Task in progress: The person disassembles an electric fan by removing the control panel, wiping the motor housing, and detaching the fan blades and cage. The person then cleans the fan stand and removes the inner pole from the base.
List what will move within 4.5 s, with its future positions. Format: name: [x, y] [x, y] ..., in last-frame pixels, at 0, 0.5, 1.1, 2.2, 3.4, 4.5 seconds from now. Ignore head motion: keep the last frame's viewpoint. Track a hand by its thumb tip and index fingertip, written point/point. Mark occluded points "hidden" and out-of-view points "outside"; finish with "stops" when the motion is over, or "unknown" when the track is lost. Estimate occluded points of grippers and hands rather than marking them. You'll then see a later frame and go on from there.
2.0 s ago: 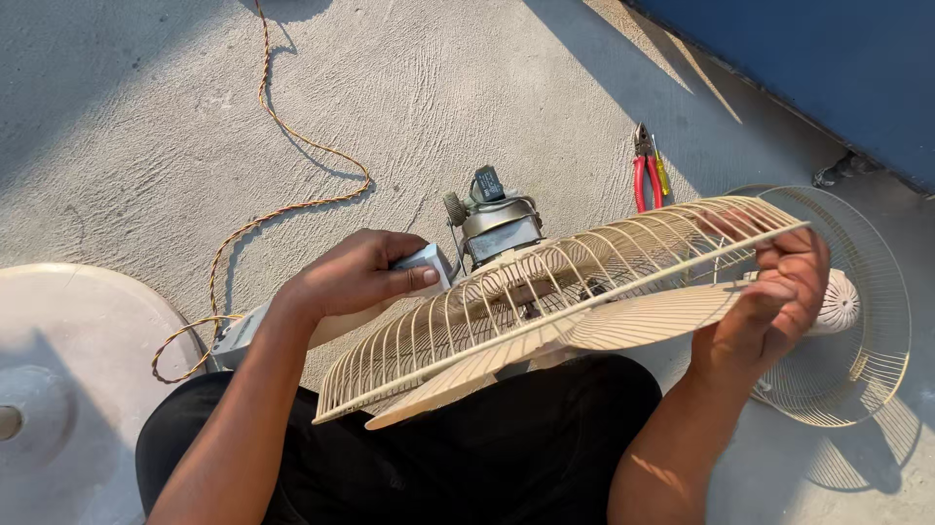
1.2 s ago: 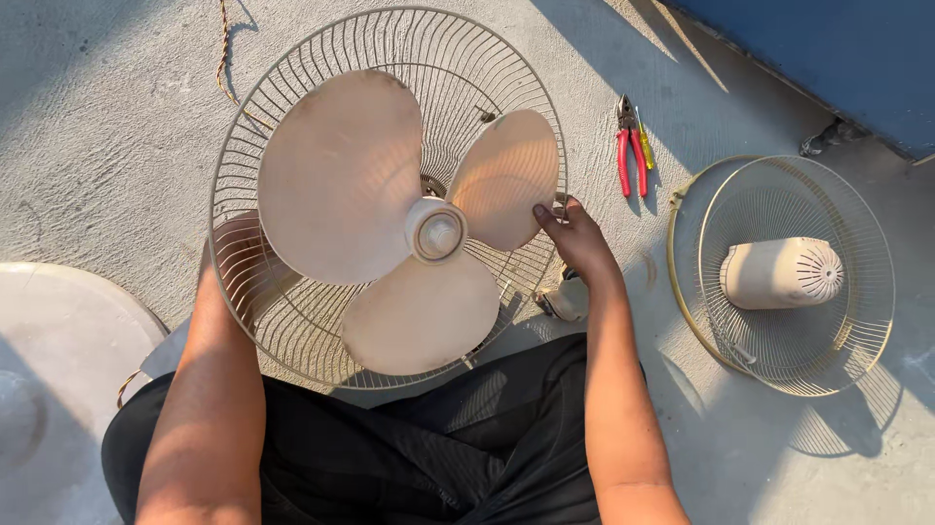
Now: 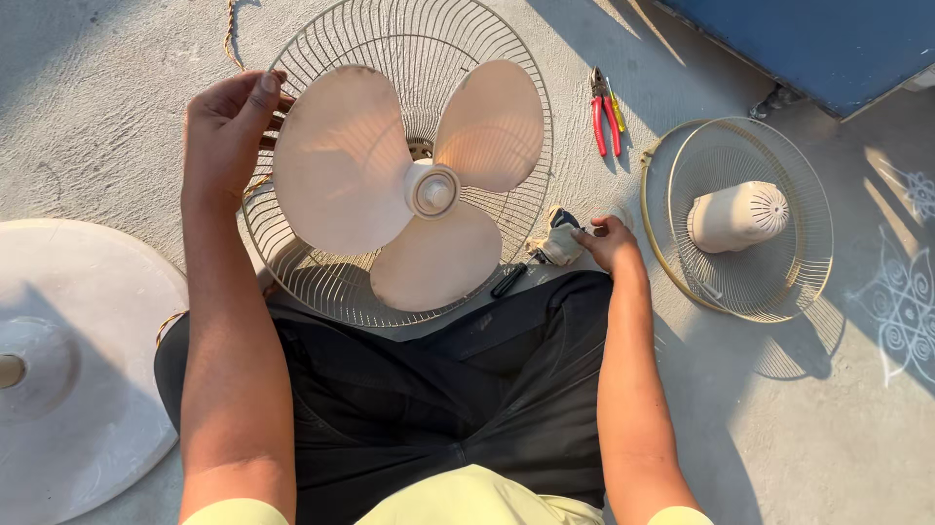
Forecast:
fan head with blades and rear cage: [413, 172] [417, 173] [382, 178] [370, 162] [392, 147] [395, 160]
dark and pale cleaning cloth: [560, 239] [591, 215] [388, 55] [373, 67] [346, 203] [521, 130]
left hand: [272, 79]/[282, 82] [270, 108]/[275, 99] [285, 128]/[261, 91] [280, 84]/[322, 99] [302, 96]/[309, 55] [419, 154]/[403, 97]
right hand: [570, 231]/[596, 219] [587, 216]/[603, 202] [401, 75]/[399, 38] [381, 84]/[382, 41] [349, 239]/[322, 205] [523, 154]/[523, 124]

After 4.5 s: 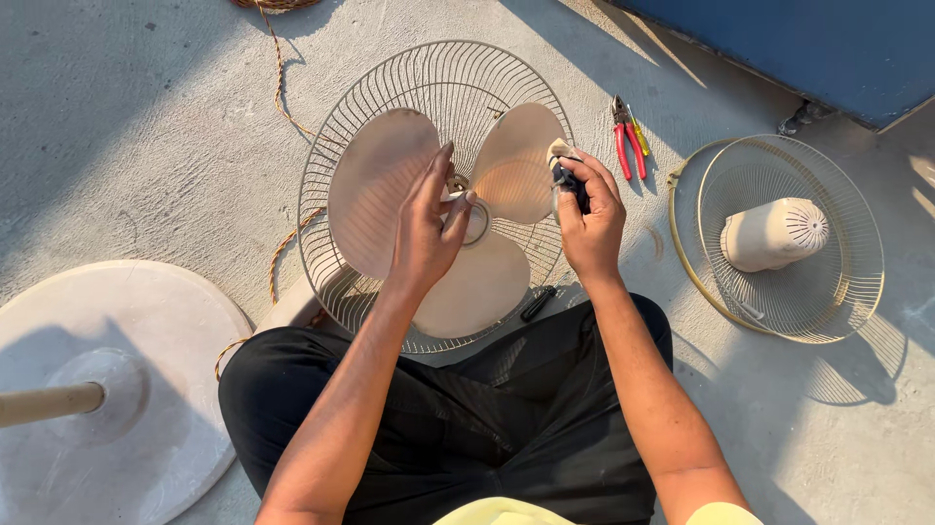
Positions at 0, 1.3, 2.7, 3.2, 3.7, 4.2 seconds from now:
fan head with blades and rear cage: [446, 204] [468, 200] [468, 223] [463, 222] [456, 210] [453, 206]
dark and pale cleaning cloth: [565, 171] [604, 171] [533, 221] [503, 289] [485, 235] [480, 240]
left hand: [468, 197]/[451, 146] [472, 190]/[469, 182] [455, 199]/[454, 208] [431, 211]/[439, 205] [424, 228]/[423, 220] [416, 230]/[419, 216]
right hand: [566, 190]/[564, 162] [590, 171]/[602, 158] [527, 229]/[533, 209] [498, 285]/[500, 269] [475, 265]/[476, 239] [471, 236]/[498, 233]

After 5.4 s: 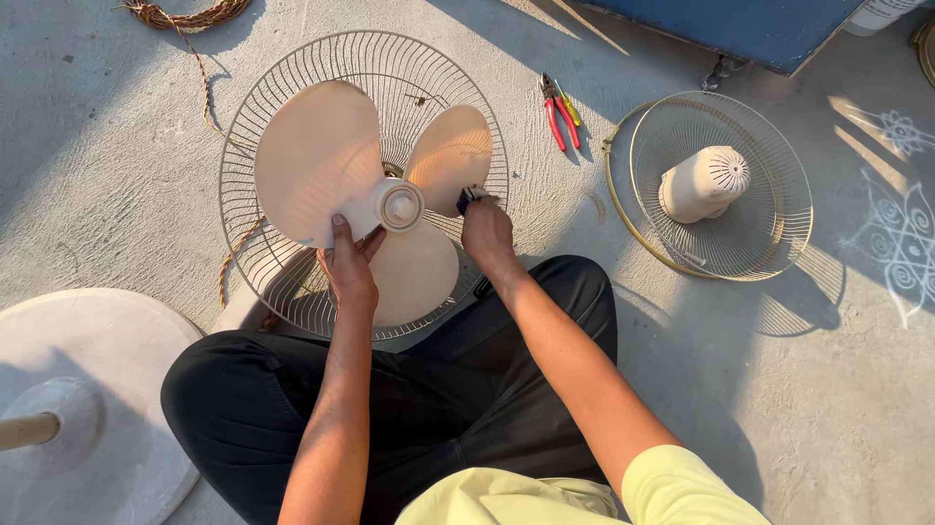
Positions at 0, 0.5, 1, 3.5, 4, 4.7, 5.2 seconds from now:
fan head with blades and rear cage: [380, 193] [371, 199] [364, 199] [446, 43] [428, 23] [468, 76] [468, 76]
dark and pale cleaning cloth: [470, 200] [471, 197] [440, 229] [496, 200] [499, 198] [538, 221] [485, 243]
left hand: [335, 216]/[340, 206] [328, 215]/[337, 207] [321, 212]/[333, 203] outside [344, 0]/outside [456, 295]/[443, 281] [463, 241]/[476, 231]
right hand: [473, 223]/[474, 216] [475, 205]/[484, 184] [451, 241]/[434, 225] [507, 183]/[505, 177] [509, 180]/[504, 180] [555, 203]/[542, 197] [507, 220]/[482, 221]

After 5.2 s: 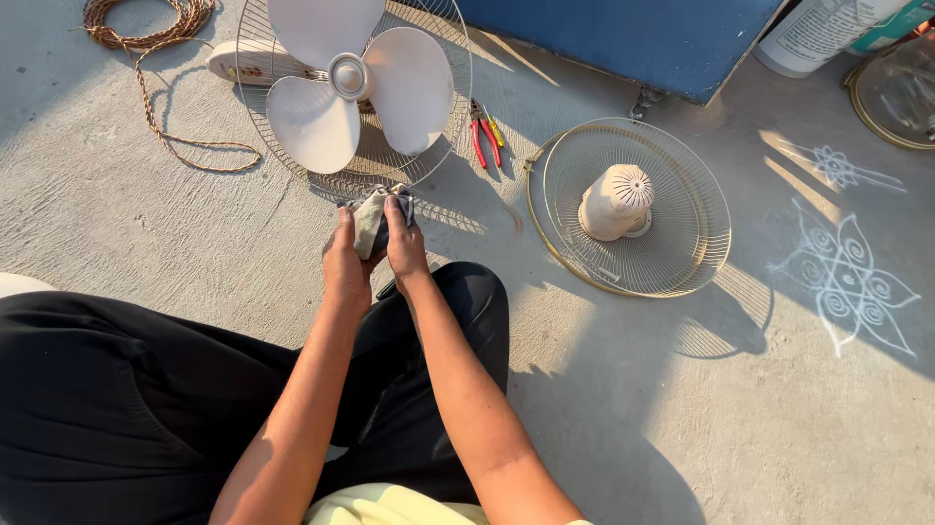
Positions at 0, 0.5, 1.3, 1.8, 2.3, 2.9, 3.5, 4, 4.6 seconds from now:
dark and pale cleaning cloth: [377, 222] [379, 238] [86, 220] outside [71, 262] [372, 241] [361, 294] [352, 258] [75, 206]
fan stand with round base: [17, 283] [17, 283] [17, 283] outside outside [196, 266] [220, 264] [226, 235] [192, 213]
cream plastic locking collar: hidden hidden outside outside outside [19, 101] [39, 81] [57, 35] outside
left hand: [348, 214]/[371, 212] [354, 213]/[365, 226] outside outside outside [150, 157]/[138, 164] [193, 229]/[166, 208] [207, 216]/[198, 225] [96, 173]/[74, 171]
right hand: [395, 201]/[380, 205] [387, 216]/[375, 224] [58, 219]/[64, 210] outside [47, 247]/[48, 235] [369, 216]/[368, 216] [339, 296]/[371, 265] [348, 221]/[338, 236] [111, 157]/[125, 95]

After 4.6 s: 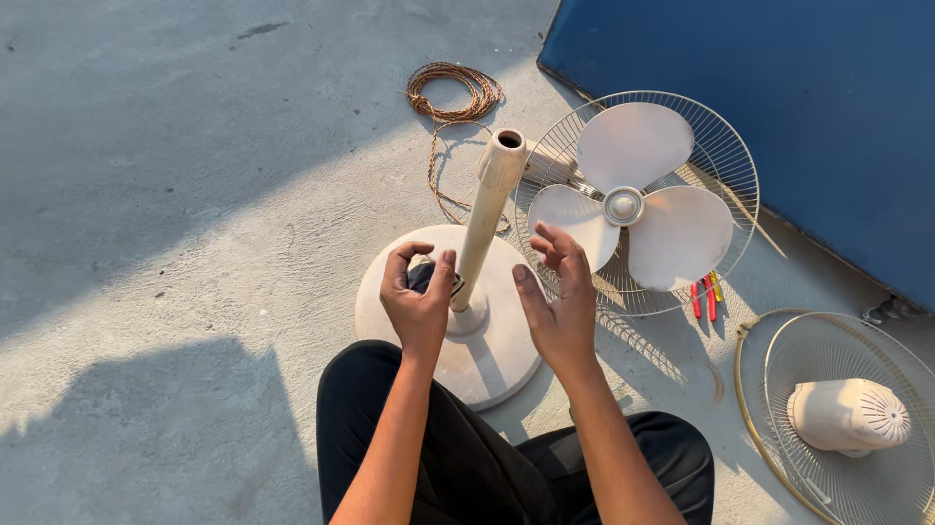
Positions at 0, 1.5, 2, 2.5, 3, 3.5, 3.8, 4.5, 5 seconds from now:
dark and pale cleaning cloth: [430, 277] [468, 253] stops
cream plastic locking collar: [504, 157] [490, 160] [487, 164] [490, 158] [488, 159] [486, 172] [478, 163] [481, 174] [488, 165]
left hand: [459, 260]/[435, 250] [494, 243]/[476, 233] [493, 248]/[475, 235] [496, 243]/[474, 230] [497, 244]/[476, 230] [497, 246]/[477, 229] [498, 245]/[476, 230] [506, 248]/[481, 218] [493, 243]/[480, 237]
right hand: [513, 268]/[537, 229] [452, 173]/[464, 144] [445, 171]/[474, 147] [457, 191]/[509, 173] [467, 181]/[523, 165] [469, 189]/[474, 146] [472, 192]/[490, 146] [466, 194]/[476, 151] [459, 195]/[496, 139]

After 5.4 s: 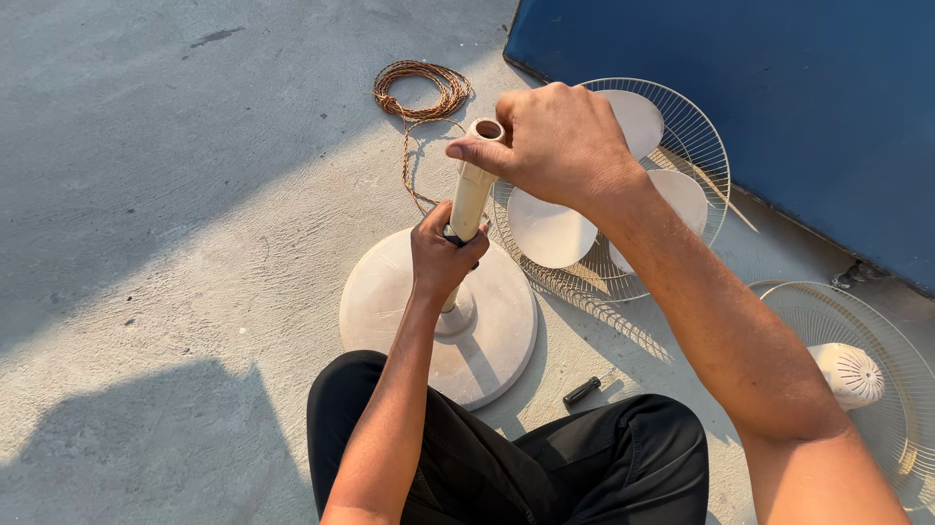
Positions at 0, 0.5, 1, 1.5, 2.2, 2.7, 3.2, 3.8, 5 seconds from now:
fan stand with round base: [450, 289] [452, 289] [448, 290] [447, 282] [442, 280] [432, 277] [434, 276] stops
cream plastic locking collar: [484, 146] [488, 148] [600, 93] [563, 334] [593, 330] [593, 330] [593, 330] [593, 330] hidden
chrome inner pole: hidden hidden hidden hidden hidden hidden [469, 146] [478, 121] outside
right hand: [471, 170]/[504, 118] [467, 201]/[463, 94] [593, 120]/[611, 93] [552, 345]/[569, 326] [463, 185]/[479, 148] [478, 182]/[484, 173] [479, 194]/[478, 167] [521, 89]/[517, 67] [471, 37]/[485, 10]

